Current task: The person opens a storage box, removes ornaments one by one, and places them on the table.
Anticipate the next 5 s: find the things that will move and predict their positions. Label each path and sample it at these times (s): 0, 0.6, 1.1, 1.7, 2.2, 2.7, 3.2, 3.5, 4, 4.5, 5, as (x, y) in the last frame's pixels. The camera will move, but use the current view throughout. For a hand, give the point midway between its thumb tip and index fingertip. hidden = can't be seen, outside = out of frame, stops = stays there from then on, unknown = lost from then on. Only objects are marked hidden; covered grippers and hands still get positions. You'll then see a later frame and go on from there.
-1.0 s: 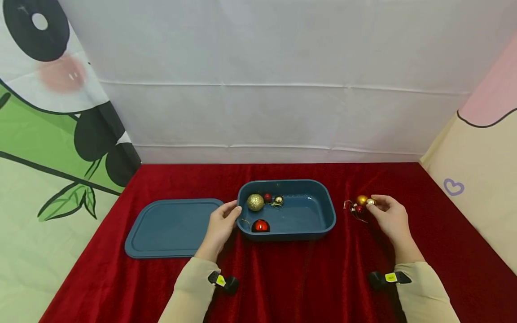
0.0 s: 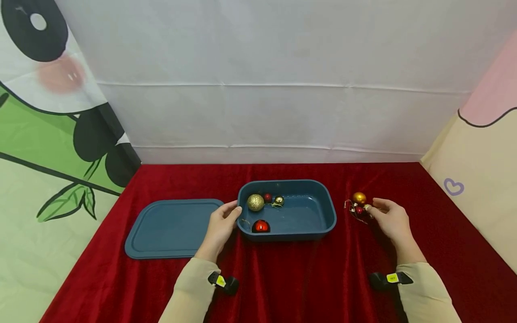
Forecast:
right hand: (363, 202) (362, 197) (350, 194) (325, 192) (314, 191) (297, 192) (282, 191) (276, 191) (272, 196) (270, 199) (270, 204)

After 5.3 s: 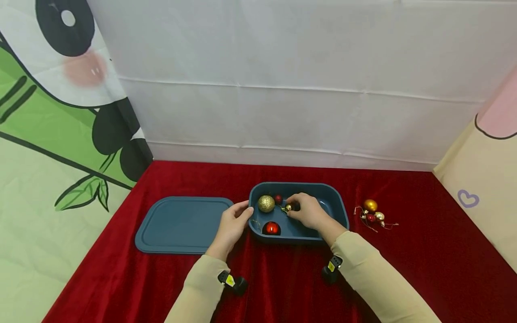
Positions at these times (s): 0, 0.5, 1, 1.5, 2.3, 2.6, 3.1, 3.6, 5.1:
small shiny gold ball ornament: (288, 207) (290, 204) (298, 201) (304, 205) (327, 205) (335, 204) (348, 204) (360, 205) (386, 213)
right hand: (279, 207) (281, 203) (288, 200) (295, 204) (318, 204) (326, 204) (339, 204) (350, 205) (378, 210)

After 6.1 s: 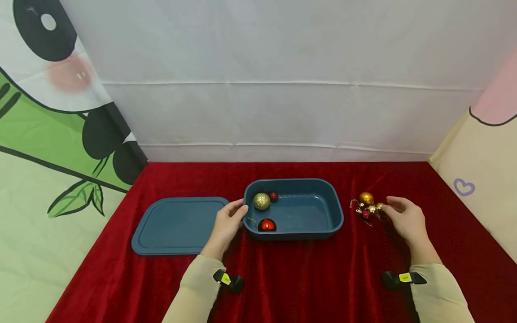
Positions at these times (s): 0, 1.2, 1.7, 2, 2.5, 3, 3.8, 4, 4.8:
right hand: (376, 201) (346, 192) (327, 193) (319, 194) (303, 193) (289, 193) (270, 193) (268, 192) (264, 198)

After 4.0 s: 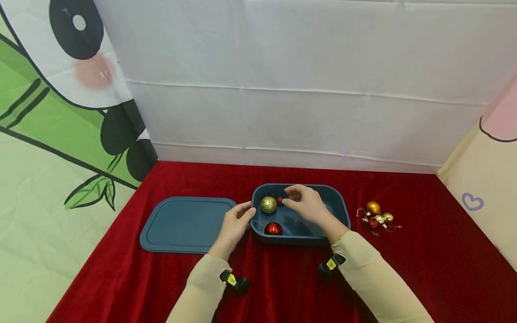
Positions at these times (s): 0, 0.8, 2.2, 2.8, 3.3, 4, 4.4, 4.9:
small dark red ball ornament: (280, 201) (281, 201) (288, 205) (296, 208) (306, 211) (322, 210) (331, 209) (345, 203)
right hand: (277, 196) (272, 201) (278, 204) (287, 207) (297, 208) (314, 208) (325, 206) (338, 202)

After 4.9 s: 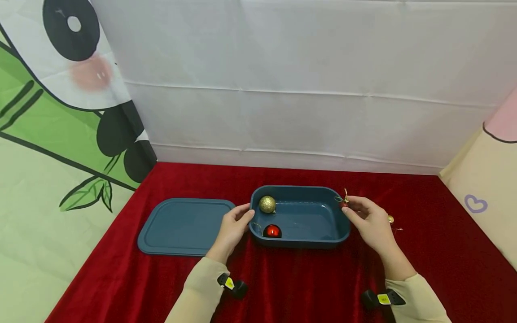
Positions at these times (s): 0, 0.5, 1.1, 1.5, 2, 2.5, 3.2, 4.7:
small dark red ball ornament: (344, 205) (357, 203) (371, 200) (381, 200) (396, 205) (395, 209) (389, 210) (394, 213)
right hand: (336, 204) (349, 201) (362, 198) (372, 198) (387, 202) (387, 206) (380, 209) (384, 199)

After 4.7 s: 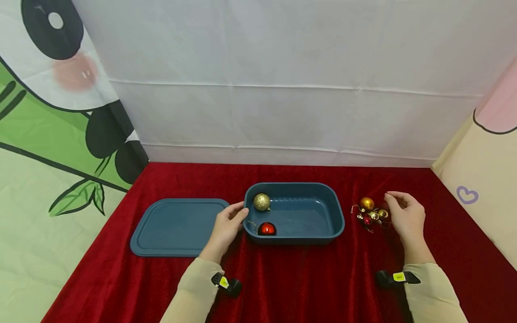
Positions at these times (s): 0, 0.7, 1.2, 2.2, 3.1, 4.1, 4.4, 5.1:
right hand: (377, 194) (358, 195) (348, 194) (320, 198) (297, 204) (277, 211) (272, 214) (261, 219)

